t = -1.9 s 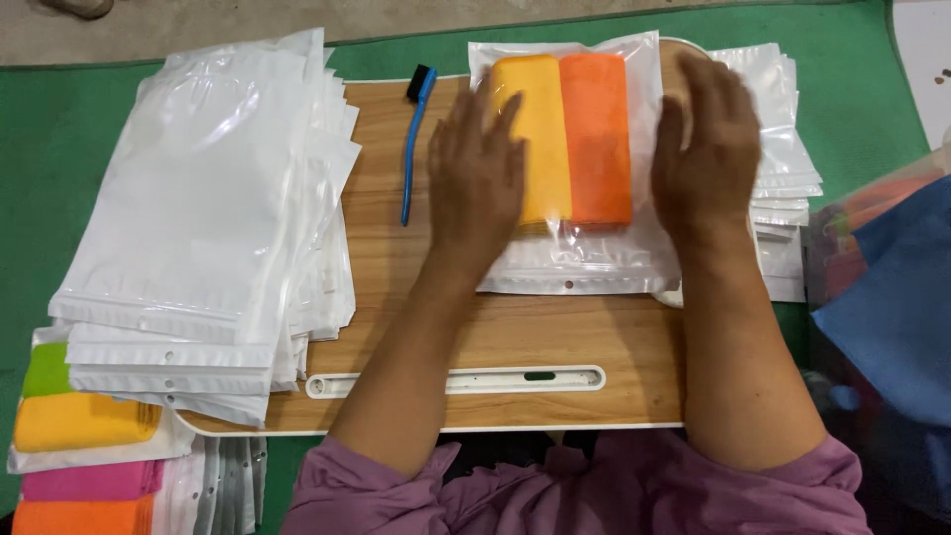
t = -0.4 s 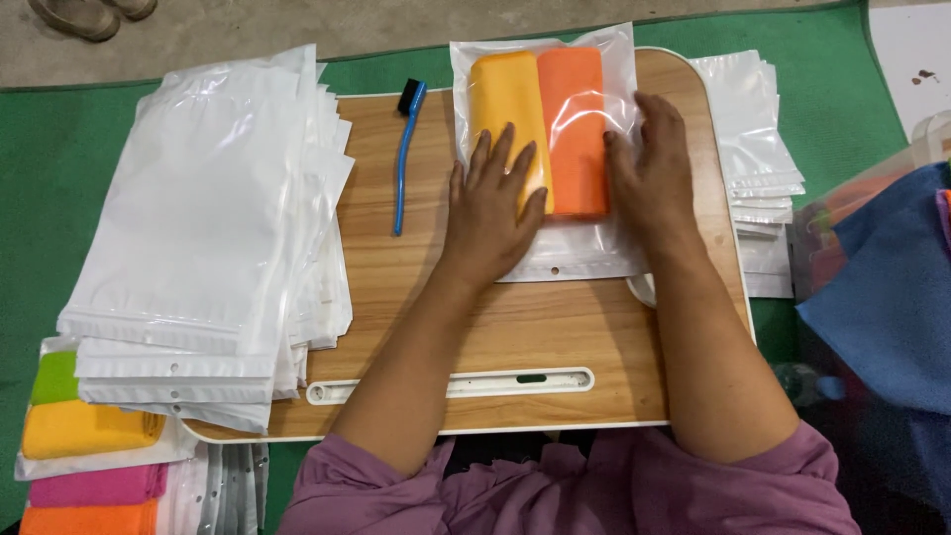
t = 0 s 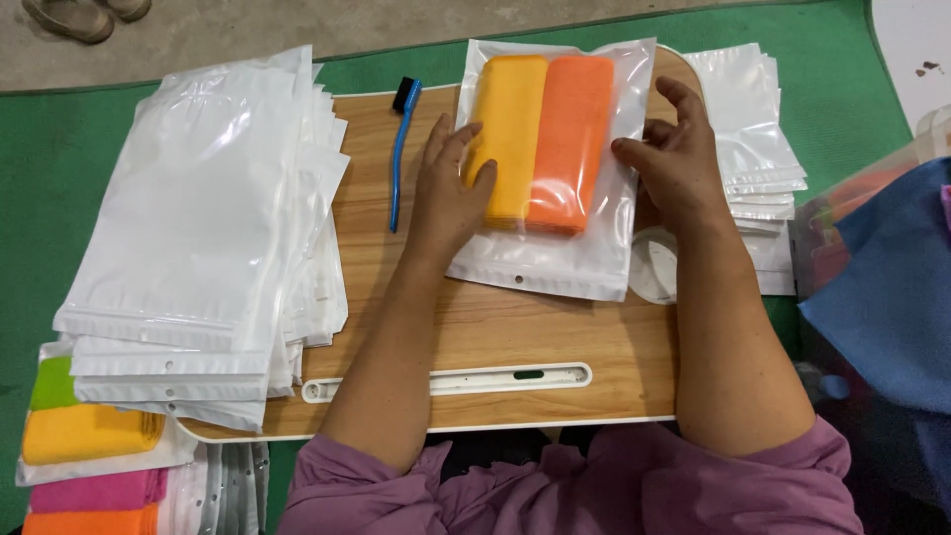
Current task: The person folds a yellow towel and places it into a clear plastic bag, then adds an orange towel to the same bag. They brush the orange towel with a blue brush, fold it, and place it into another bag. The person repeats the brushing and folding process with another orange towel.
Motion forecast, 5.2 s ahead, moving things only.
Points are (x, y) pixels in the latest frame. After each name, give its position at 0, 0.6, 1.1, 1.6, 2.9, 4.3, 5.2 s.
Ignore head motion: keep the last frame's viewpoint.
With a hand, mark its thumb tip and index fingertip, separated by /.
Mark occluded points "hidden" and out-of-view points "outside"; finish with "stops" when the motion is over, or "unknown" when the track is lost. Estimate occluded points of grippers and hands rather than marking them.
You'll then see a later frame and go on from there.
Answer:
clear plastic bag with yellow and orange towels: (547, 163) (559, 168) (552, 197) (563, 232) (601, 140) (559, 208) outside
left hand: (489, 163)/(480, 125) (476, 145)/(440, 108) (474, 138)/(463, 120) (462, 134)/(466, 136) (420, 117)/(481, 119) (455, 126)/(411, 61) outside
right hand: (620, 147)/(659, 81) (622, 141)/(650, 69) (630, 115)/(627, 104) (665, 88)/(656, 96) (705, 80)/(683, 63) (692, 112)/(680, 92) (340, 326)/(282, 240)

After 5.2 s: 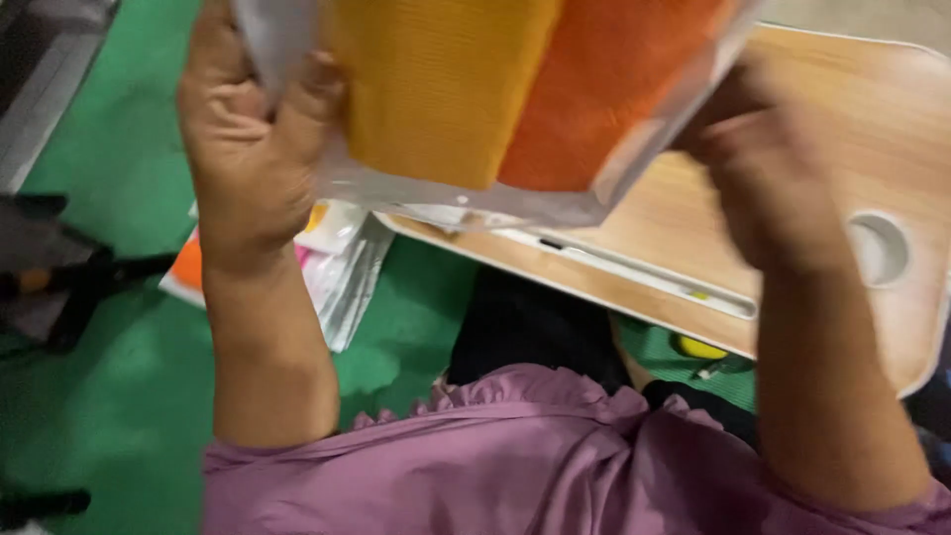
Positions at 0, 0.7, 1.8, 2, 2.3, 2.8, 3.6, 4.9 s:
clear plastic bag with yellow and orange towels: (498, 82) (165, 283) (299, 247) stops
orange microfiber towel: hidden hidden hidden hidden outside outside outside (947, 204)
left hand: (337, 56)/(306, 17) (149, 349)/(143, 342) (256, 331)/(219, 319) (465, 338)/(463, 308) (714, 337)/(776, 290) outside outside (858, 155)/(870, 144)
right hand: (696, 152)/(679, 59) (288, 298)/(287, 276) (446, 330)/(464, 346) (545, 329)/(533, 319) (754, 322)/(741, 301) outside outside (934, 406)/outside

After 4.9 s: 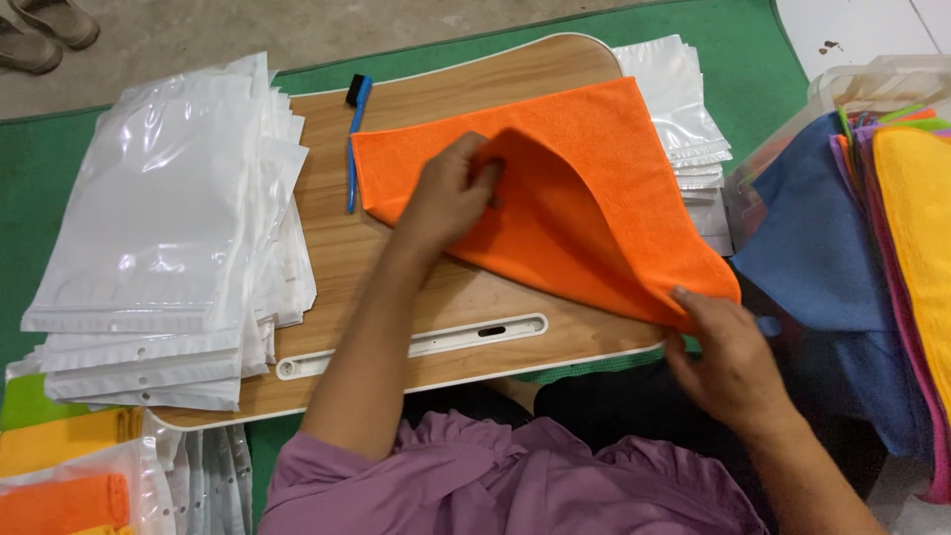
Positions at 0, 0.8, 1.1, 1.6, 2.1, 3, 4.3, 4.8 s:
orange microfiber towel: (557, 193) (516, 255) (505, 248) (505, 248) (505, 248) (513, 245) (508, 226) (508, 226)
blue brush with black bristles: (352, 138) (352, 138) (352, 138) (339, 124) (546, 60) (599, 82) (606, 96) (422, 152)
left hand: (492, 173)/(498, 159) (385, 363)/(389, 333) (462, 297)/(445, 240) (452, 281)/(449, 230) (462, 264)/(444, 216) unknown
right hand: (672, 331)/(669, 290) (649, 353)/(649, 329) (438, 230)/(432, 222) (361, 179)/(355, 167) (570, 118)/(578, 102) (619, 106)/(637, 102) (635, 154)/(628, 113) (492, 204)/(461, 165)

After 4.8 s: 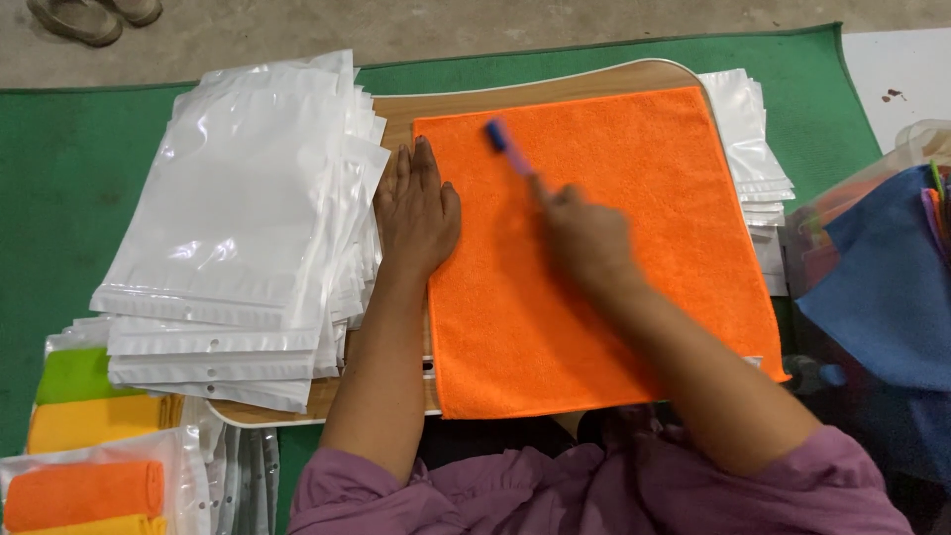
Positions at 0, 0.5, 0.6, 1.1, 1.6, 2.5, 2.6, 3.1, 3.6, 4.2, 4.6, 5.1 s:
blue brush with black bristles: (520, 165) (636, 164) (542, 199) (723, 177) (635, 215) (756, 244) (679, 257) (729, 295) (620, 337) (597, 381) (645, 362) (758, 337)
left hand: (443, 188)/(424, 143) (451, 214)/(432, 168) (451, 229)/(435, 189) (447, 238)/(436, 198) (447, 239)/(436, 198) (452, 249)/(442, 206) (458, 261)/(441, 216) (458, 301)/(448, 255) (457, 300)/(445, 253) (481, 328)/(465, 280) stops
right hand: (569, 222)/(542, 180) (669, 237)/(650, 184) (589, 266)/(568, 222) (727, 252)/(718, 201) (662, 295)/(644, 241) (756, 333)/(756, 285) (707, 353)/(696, 303) (738, 368)/(739, 331) (669, 425)/(651, 371) (666, 460)/(638, 420) (696, 457)/(679, 410) (776, 434)/(767, 391)

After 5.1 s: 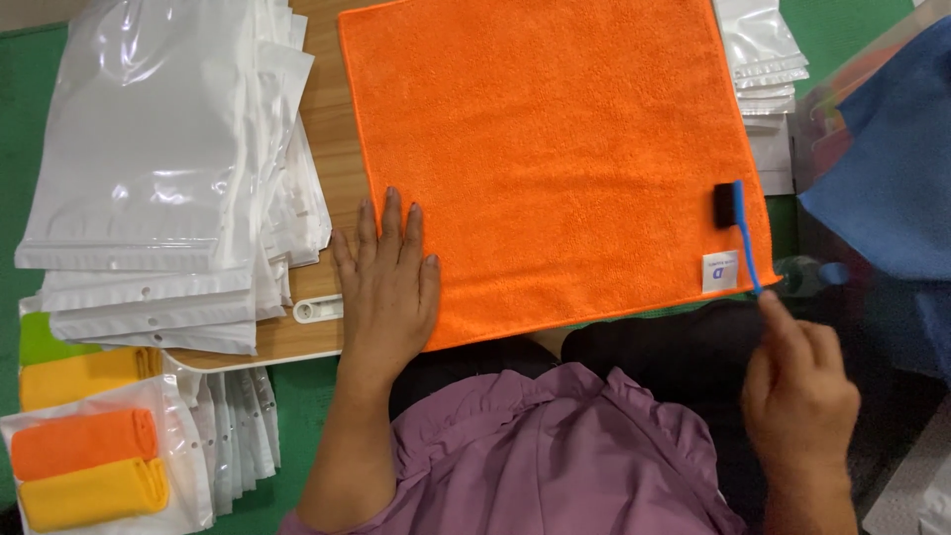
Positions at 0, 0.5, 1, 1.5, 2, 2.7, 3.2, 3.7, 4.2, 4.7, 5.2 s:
blue brush with black bristles: (746, 242) (735, 264) (572, 258) (514, 270) (708, 162) (655, 148) (685, 108) (521, 161) (459, 190) (447, 161) (538, 149)
left hand: (430, 258)/(416, 206) (429, 259)/(415, 208) (429, 259)/(413, 208) (428, 260)/(399, 202) (429, 262)/(397, 202) (430, 262)/(396, 201) (430, 261)/(400, 204) stops
right hand: (761, 345)/(754, 301) (767, 365)/(756, 316) (640, 345)/(611, 298) (594, 338)/(559, 298) (727, 272)/(723, 222) (687, 256)/(670, 210) (705, 196)/(703, 146) (586, 226)/(551, 185) (547, 222)/(504, 198) (530, 194)/(494, 171) (628, 214)/(595, 171)

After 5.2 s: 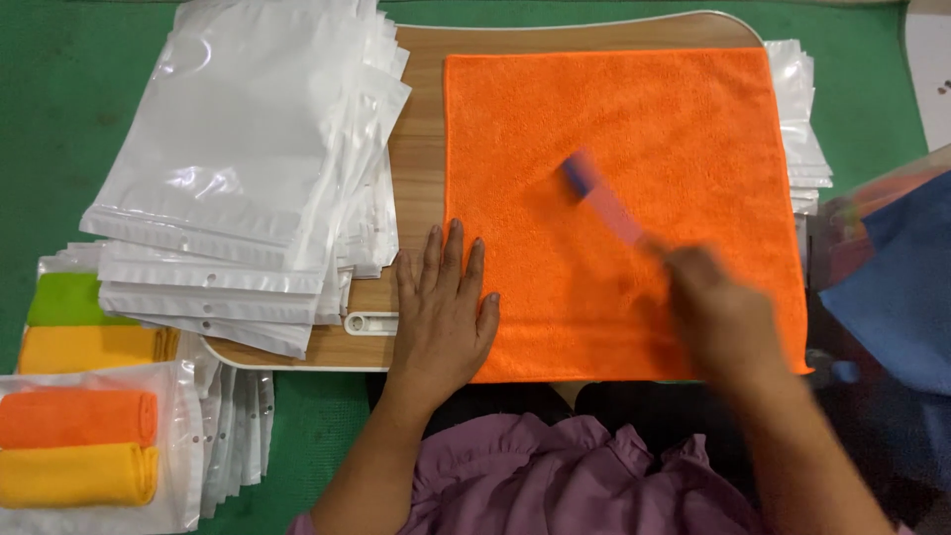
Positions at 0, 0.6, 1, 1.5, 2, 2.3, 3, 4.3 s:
orange microfiber towel: (620, 211) (620, 211) (620, 211) (620, 211) (627, 222) (627, 218) (628, 219) (625, 230)
blue brush with black bristles: (611, 208) (590, 333) (751, 295) (777, 317) (815, 302) (826, 293) (826, 294) (816, 297)
left hand: (495, 295)/(479, 241) (496, 294)/(481, 239) (495, 295)/(483, 238) (494, 293)/(482, 238) (489, 386)/(487, 354) (469, 378)/(476, 362) (455, 371)/(471, 367) (429, 370)/(448, 358)
right hand: (686, 283)/(663, 239) (669, 397)/(644, 358) (769, 391)/(762, 349) (809, 413)/(794, 369) (809, 368)/(804, 349) (819, 367)/(813, 345) (816, 371)/(810, 348) (835, 376)/(816, 358)

